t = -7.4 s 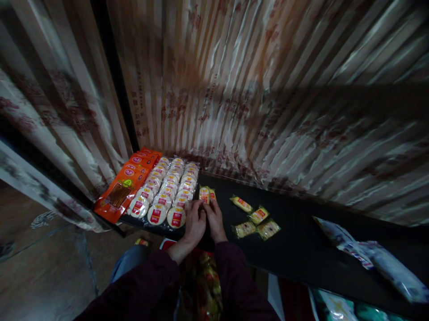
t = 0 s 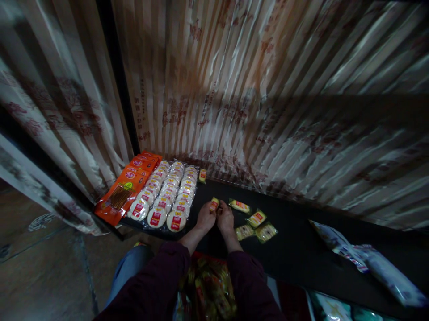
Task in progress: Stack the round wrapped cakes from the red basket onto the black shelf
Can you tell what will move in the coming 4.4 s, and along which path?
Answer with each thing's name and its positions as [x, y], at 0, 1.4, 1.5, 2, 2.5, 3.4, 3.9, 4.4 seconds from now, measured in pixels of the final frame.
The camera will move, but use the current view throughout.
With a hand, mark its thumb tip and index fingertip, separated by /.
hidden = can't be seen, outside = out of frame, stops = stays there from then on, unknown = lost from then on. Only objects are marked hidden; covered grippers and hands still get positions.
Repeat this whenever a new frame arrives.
small yellow wrapped cake with red label: [214, 206] [208, 233] [207, 232] [202, 226] [199, 229] [199, 239] stops
left hand: [212, 211]/[214, 203] [203, 252]/[205, 236] [205, 251]/[206, 236] [203, 243]/[202, 234] [199, 244]/[199, 237] [197, 251]/[198, 252] [199, 253]/[199, 254] [201, 259]/[197, 250]
right hand: [219, 210]/[220, 201] [213, 249]/[214, 238] [213, 250]/[212, 237] [205, 256]/[204, 236] [205, 259]/[202, 238] [208, 263]/[206, 245] [203, 261]/[200, 247] [204, 258]/[203, 248]

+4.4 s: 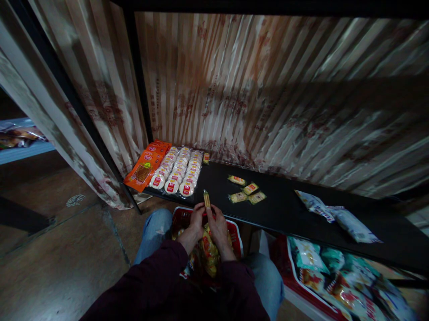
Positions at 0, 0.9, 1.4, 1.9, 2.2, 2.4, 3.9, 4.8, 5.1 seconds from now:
small yellow wrapped cake with red label: [207, 201] [208, 200] [211, 198] [211, 195] [212, 188] [212, 185] [209, 167] [208, 163] [207, 163]
left hand: [207, 209]/[204, 206] [205, 211]/[205, 204] [207, 208]/[207, 203] [205, 203]/[207, 199] [205, 197]/[208, 192] [205, 193]/[209, 189] [210, 173]/[211, 170] [217, 168]/[217, 164] [213, 172]/[215, 168]
right hand: [209, 208]/[208, 205] [210, 207]/[206, 208] [213, 204]/[211, 200] [213, 201]/[212, 196] [213, 195]/[213, 191] [212, 192]/[212, 188] [210, 174]/[210, 171] [209, 170]/[209, 168] [210, 170]/[208, 168]

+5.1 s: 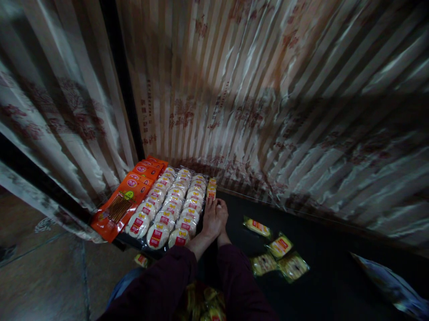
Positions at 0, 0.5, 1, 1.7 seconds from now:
left hand: [219, 209]/[221, 202] [215, 206]/[216, 199] [216, 207]/[217, 200] [215, 203]/[212, 196]
right hand: [215, 205]/[212, 202] [216, 204]/[215, 197] [216, 205]/[218, 197] [218, 187]/[213, 186]

